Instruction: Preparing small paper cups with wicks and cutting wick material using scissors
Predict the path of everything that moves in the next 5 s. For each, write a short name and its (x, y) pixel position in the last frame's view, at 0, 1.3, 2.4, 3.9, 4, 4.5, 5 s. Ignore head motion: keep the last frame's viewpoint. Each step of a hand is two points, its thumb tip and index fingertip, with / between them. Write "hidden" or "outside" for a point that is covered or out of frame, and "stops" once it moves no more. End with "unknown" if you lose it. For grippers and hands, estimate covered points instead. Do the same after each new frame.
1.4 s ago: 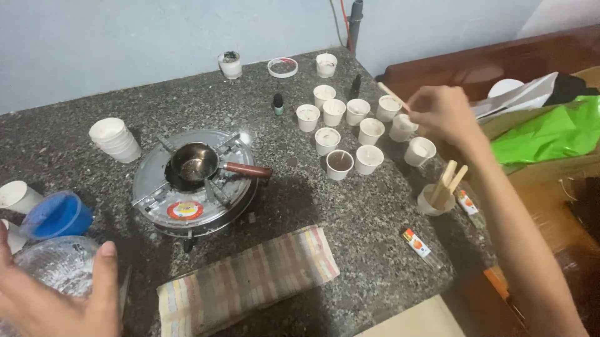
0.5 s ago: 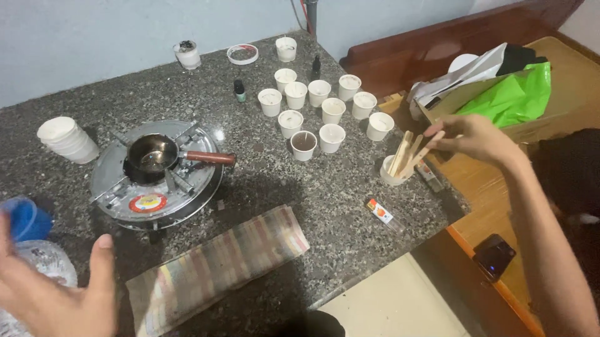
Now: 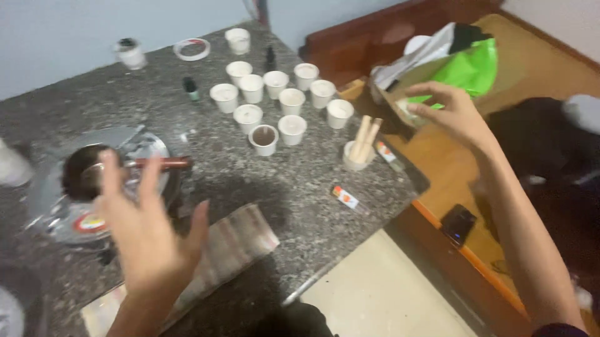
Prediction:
paper cup with wax and wick: (306, 76) (306, 76) (302, 78) (290, 140) (308, 85) (320, 71) (308, 78)
clear plastic bowl: (14, 309) (14, 309) (14, 309) (14, 309) (14, 309) (14, 309) outside
left hand: (205, 203)/(156, 156) (290, 141)/(279, 99) (273, 139)/(249, 101) (255, 220)/(236, 182) (233, 234)/(214, 197) (72, 328)/(19, 311) outside
right hand: (407, 108)/(405, 95) (268, 125)/(250, 94) (293, 84)/(309, 68) (280, 169)/(289, 115) (293, 102)/(308, 62) (310, 72)/(327, 62) unknown

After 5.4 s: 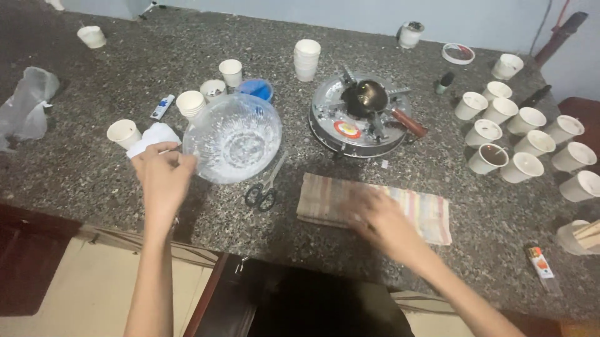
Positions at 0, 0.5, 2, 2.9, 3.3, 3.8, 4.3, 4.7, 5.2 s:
clear plastic bowl: (232, 139) (265, 162) (360, 235) (357, 238) (357, 238) (362, 225) stops
striped folded cloth: (373, 208) (376, 205) (348, 181) (359, 177) (365, 174) (365, 174) (347, 171) (365, 175) (365, 175)
left hand: (191, 161)/(190, 171) (219, 182)/(218, 192) (320, 206)/(311, 212) (314, 187)/(318, 180) (306, 193)/(305, 189) (327, 194)/(317, 197) (305, 161)/(308, 153) (311, 148)/(308, 132) (314, 144)/(310, 121)
right hand: (353, 223)/(347, 209) (313, 214)/(300, 198) (402, 212)/(396, 201) (422, 204)/(413, 201) (414, 197)/(406, 195) (399, 193)/(396, 198) (396, 169)/(390, 168) (417, 154)/(431, 140) (423, 153)/(442, 125)

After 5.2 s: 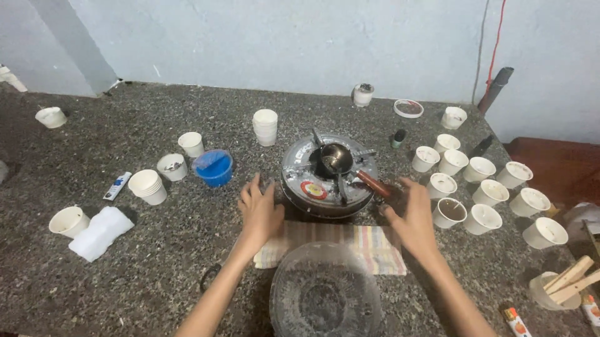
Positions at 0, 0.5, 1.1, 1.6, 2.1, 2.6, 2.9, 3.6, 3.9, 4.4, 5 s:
white wax block: (101, 233) (101, 233) (112, 219) (142, 240) (301, 256) (350, 251) (355, 251) (347, 272) (327, 297) (363, 287) (380, 279)
black-handled scissors: (212, 276) (212, 276) (212, 276) (212, 276) (212, 276) (232, 259) (231, 259) (258, 242) (295, 242) (302, 237) (283, 240)
left hand: (279, 209)/(274, 185) (262, 220)/(243, 177) (125, 226)/(96, 209) (173, 241)/(147, 220) (304, 224)/(285, 225) (224, 270)/(226, 254) (227, 267)/(216, 255) (255, 248)/(247, 228) (297, 234)/(281, 218) (290, 240)/(280, 230) (274, 241)/(276, 213)
right hand: (387, 211)/(401, 182) (393, 217)/(411, 188) (397, 201)/(418, 174) (371, 242)/(390, 210) (292, 256)/(309, 215) (351, 237)/(343, 215) (357, 240)/(349, 219) (348, 254)/(338, 235) (315, 293)/(312, 251) (358, 275)/(346, 244) (381, 258)/(360, 246)

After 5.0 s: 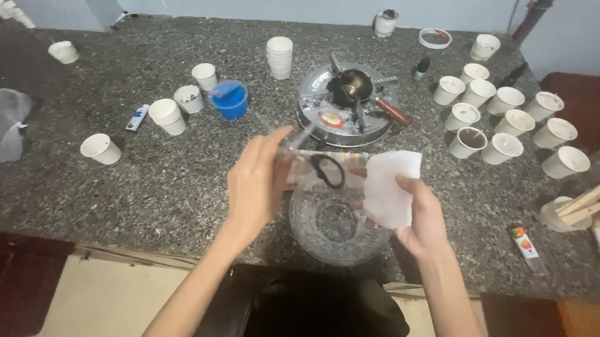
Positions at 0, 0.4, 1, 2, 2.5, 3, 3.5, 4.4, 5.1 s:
white wax block: (391, 189) (390, 186) (399, 177) (370, 166) (387, 186) (395, 186) (392, 193) (389, 207) (393, 210)
black-handled scissors: (298, 153) (287, 155) (321, 174) (326, 142) (365, 131) (307, 133) (363, 184) (374, 190) (377, 187)
left hand: (289, 161)/(290, 132) (278, 173)/(278, 174) (320, 191)/(313, 185) (350, 171)/(334, 167) (338, 147)/(365, 124) (304, 133)/(335, 157) (355, 194)/(363, 171) (367, 197)/(372, 165) (367, 199)/(372, 172)
right hand: (393, 173)/(372, 167) (404, 157)/(373, 171) (430, 151)/(389, 154) (373, 181)/(381, 154) (397, 164)/(371, 173) (404, 175)/(389, 168) (377, 191)/(392, 166) (401, 176)/(388, 170) (404, 179)/(387, 171)

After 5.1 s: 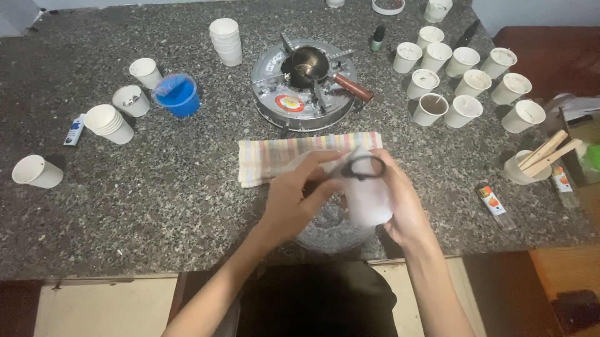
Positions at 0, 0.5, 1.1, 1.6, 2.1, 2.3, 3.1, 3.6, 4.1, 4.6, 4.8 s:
white wax block: (366, 189) (369, 185) (369, 187) (370, 186) (393, 184) (406, 199) (419, 207) (414, 246) (388, 218) (389, 140) (371, 128)
black-handled scissors: (347, 168) (351, 183) (352, 186) (337, 164) (337, 162) (346, 160) (352, 167) (350, 160) (291, 149) (235, 134) (249, 116)
left hand: (338, 182)/(340, 154) (340, 191)/(343, 153) (343, 195)/(345, 155) (329, 176)/(334, 147) (331, 178)/(347, 145) (317, 175)/(346, 152) (336, 188)/(324, 178) (344, 175)/(332, 190) (307, 167)/(305, 165) (251, 134)/(262, 135) (260, 113)/(272, 117)
right hand: (373, 156)/(355, 150) (378, 155)/(361, 149) (383, 160)/(365, 156) (387, 156)/(360, 159) (416, 153)/(376, 151) (425, 158)/(385, 166) (451, 174)/(401, 168) (448, 215)/(389, 206) (417, 183)/(364, 172) (405, 117)/(378, 121) (385, 103)/(360, 109)

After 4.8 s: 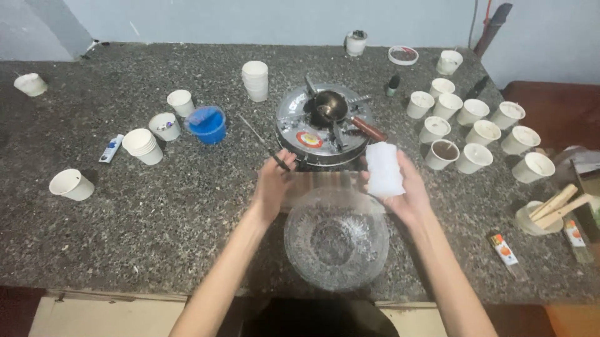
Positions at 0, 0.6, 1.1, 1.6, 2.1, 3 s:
clear plastic bowl: (337, 240) (337, 240) (337, 240) (337, 240) (338, 238) (335, 218)
striped folded cloth: (328, 189) (328, 189) (329, 189) (332, 174) stops
white wax block: (383, 169) (379, 162) (382, 192) (393, 180) (419, 261) (403, 208)
black-handled scissors: (270, 151) (271, 143) (272, 168) (267, 156) (260, 209) (265, 198)
round metal portable stove: (322, 124) (328, 110) stops
left hand: (282, 149)/(290, 152) (275, 139)/(285, 137) (283, 167)/(291, 173) (281, 160)/(292, 164) (273, 210)/(288, 213) (280, 191)/(283, 198)
right hand: (398, 148)/(373, 151) (388, 139)/(369, 145) (388, 172)/(382, 181) (403, 160)/(389, 169) (430, 231)/(401, 233) (413, 183)/(398, 194)

